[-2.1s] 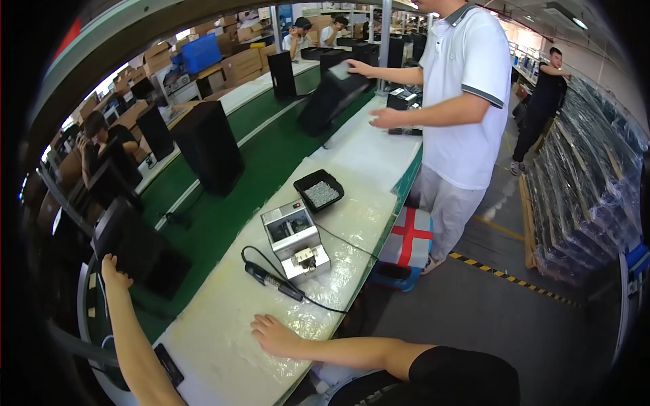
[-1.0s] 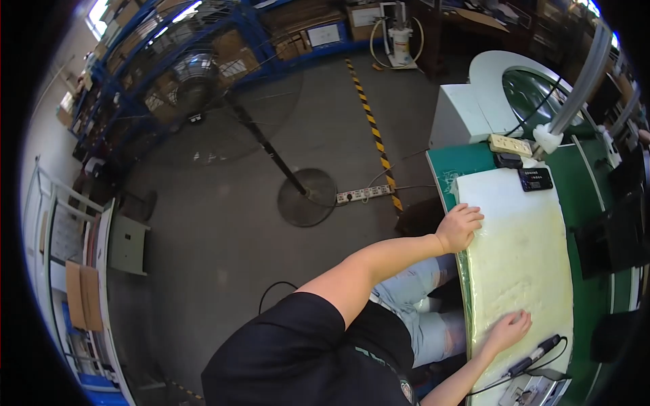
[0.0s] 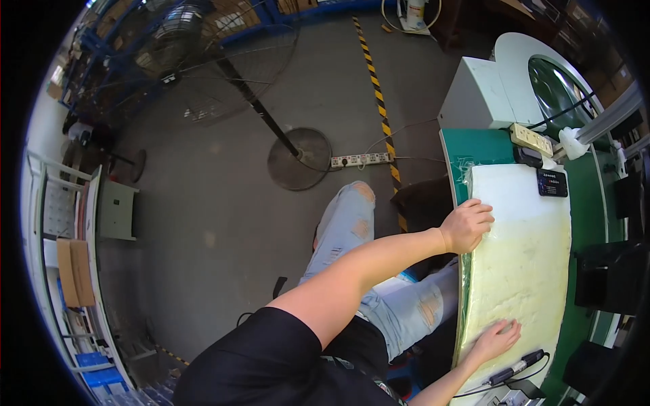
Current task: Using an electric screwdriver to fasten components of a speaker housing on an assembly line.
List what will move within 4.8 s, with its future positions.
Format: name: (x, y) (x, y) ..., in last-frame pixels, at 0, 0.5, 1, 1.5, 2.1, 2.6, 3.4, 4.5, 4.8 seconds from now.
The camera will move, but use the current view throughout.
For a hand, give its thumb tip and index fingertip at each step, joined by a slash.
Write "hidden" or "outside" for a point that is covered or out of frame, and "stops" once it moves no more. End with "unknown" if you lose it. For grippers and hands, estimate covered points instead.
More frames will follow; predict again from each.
black pedestal fan with wire cage: (181, 49) (181, 49) (181, 49) (181, 49) (181, 49) (181, 49) (181, 49) (202, 103) (190, 105)
left hand: (480, 233)/(485, 231) (477, 251)/(478, 245) (258, 259)/(263, 262) (276, 334)/(276, 334) (173, 230)/(179, 231) (152, 258)/(151, 261) (167, 118)/(167, 121) (283, 30)/(290, 30) (304, 20)/(311, 22)
right hand: (507, 323)/(517, 323) (505, 326)/(515, 326) (444, 203)/(451, 181) (366, 178)/(367, 167) (333, 213)/(333, 209) (231, 259)/(234, 264) (183, 186)/(182, 190) (284, 129)/(286, 140) (272, 137)/(271, 148)

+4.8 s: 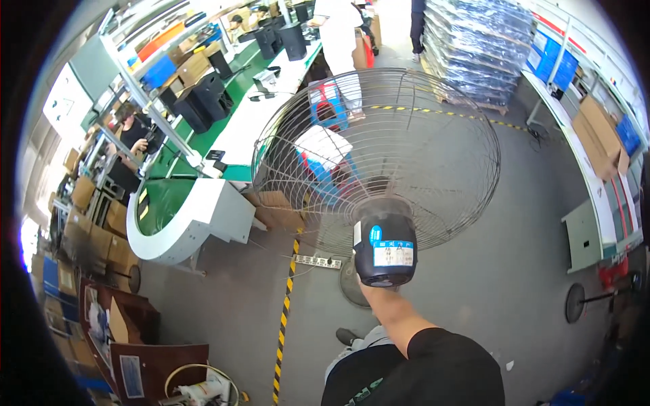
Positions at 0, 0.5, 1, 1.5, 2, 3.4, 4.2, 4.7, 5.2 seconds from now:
black pedestal fan with wire cage: (384, 211) (387, 212) (387, 212) (388, 210) (386, 211) (389, 216) (392, 217) (411, 226) (408, 219)
left hand: (312, 404)/(307, 401) (293, 394)/(294, 396) (288, 367)/(291, 369) (288, 381)/(291, 381) (301, 399)/(304, 399) (299, 379)/(301, 381) (288, 371)/(287, 373) (293, 390)/(289, 388) (283, 382)/(287, 388)
right hand: (364, 256)/(368, 253) (367, 254)/(373, 252) (369, 254)/(376, 252) (364, 257)/(373, 258) (366, 263)/(373, 261) (364, 262)/(372, 256) (369, 266)/(375, 260) (380, 271)/(386, 268) (375, 266)/(380, 265)

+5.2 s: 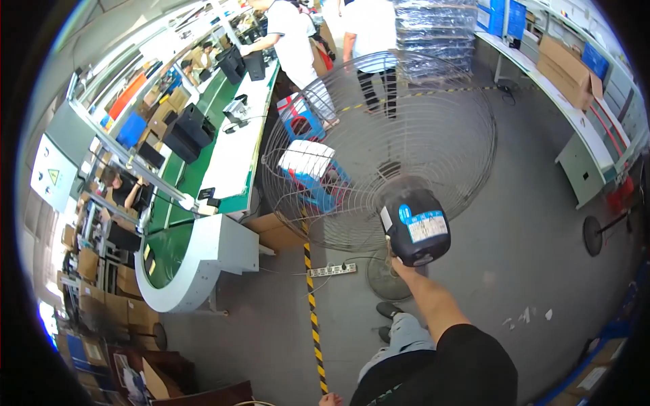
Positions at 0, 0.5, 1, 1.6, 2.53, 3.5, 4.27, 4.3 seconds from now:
black pedestal fan with wire cage: (405, 193) (402, 194) (398, 196) (430, 202) (460, 220) (460, 214) (453, 225) (453, 225)
left hand: (331, 394)/(336, 399) (362, 331)/(365, 333) (379, 264)/(381, 253) (399, 263)/(401, 255) (423, 260)/(429, 254) (397, 298)/(401, 295) (449, 348)/(444, 347) (454, 341)/(449, 340)

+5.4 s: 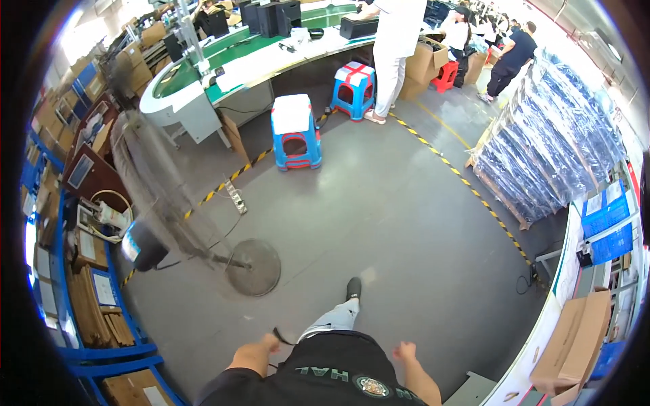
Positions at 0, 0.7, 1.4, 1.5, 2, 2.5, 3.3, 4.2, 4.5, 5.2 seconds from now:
black speaker housing with cord: hidden hidden hidden hidden hidden hidden (235, 30) (225, 40) (230, 35) (237, 62)
left hand: (281, 339)/(280, 341) (390, 151)/(396, 150) (275, 184)/(271, 196) (270, 188)/(267, 201) (242, 174)/(244, 180) (252, 138)/(254, 142) (257, 71)/(257, 72) (225, 16)/(222, 17) (235, 17)/(227, 23) (208, 66)/(214, 69)
right hand: (399, 343)/(397, 347) (390, 149)/(383, 152) (330, 157)/(339, 164) (312, 153)/(323, 160) (264, 122)/(271, 125) (259, 71)/(261, 72) (256, 68)/(259, 71) (251, 68)/(252, 70) (252, 67)/(254, 69) (282, 59)/(285, 52)

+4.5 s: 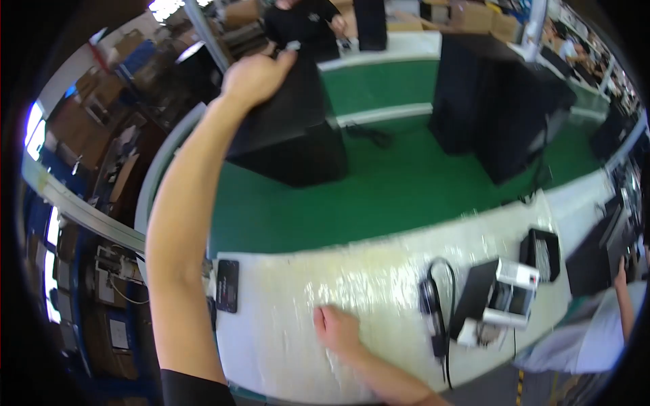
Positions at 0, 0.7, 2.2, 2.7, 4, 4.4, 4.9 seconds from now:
black corded electric screwdriver: (434, 315) (431, 315) (526, 403) outside (532, 359) hidden outside
black speaker housing with cord: (286, 122) (265, 307) (326, 377) (324, 377) (335, 372) (336, 374) (332, 381)
left hand: (298, 57)/(277, 71) (172, 339)/(191, 338) (393, 361)/(386, 320) (396, 360)/(386, 329) (311, 377)/(294, 349) (324, 381)/(309, 349) (329, 380)/(312, 351)
right hand: (319, 310)/(323, 313) (416, 302)/(435, 287) outside/(577, 351) unknown

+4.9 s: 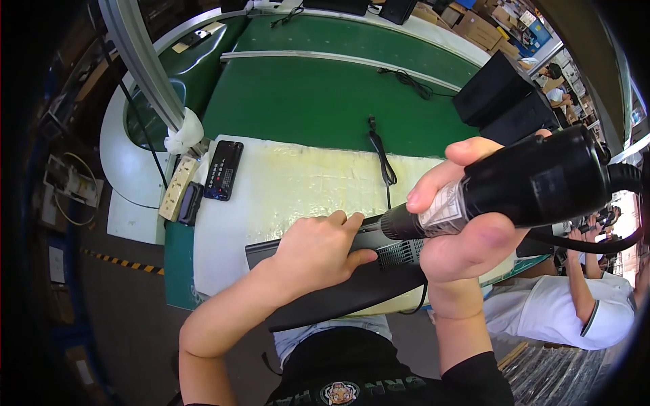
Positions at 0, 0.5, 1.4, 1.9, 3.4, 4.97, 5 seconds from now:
black corded electric screwdriver: (487, 193) (468, 178) (524, 252) (625, 192) (560, 244) (472, 105) (472, 104)
black speaker housing with cord: (350, 274) (343, 273) (365, 255) (437, 228) (342, 216) (368, 238) (368, 237)
left hand: (370, 256)/(352, 225) (368, 255)/(348, 221) (316, 150)/(297, 142) (481, 201)/(461, 140) (266, 152)/(300, 161) (382, 217)/(360, 185) (382, 217)/(360, 184)
right hand: (515, 229)/(524, 114) (483, 228)/(458, 124) (524, 251)/(540, 245) unknown

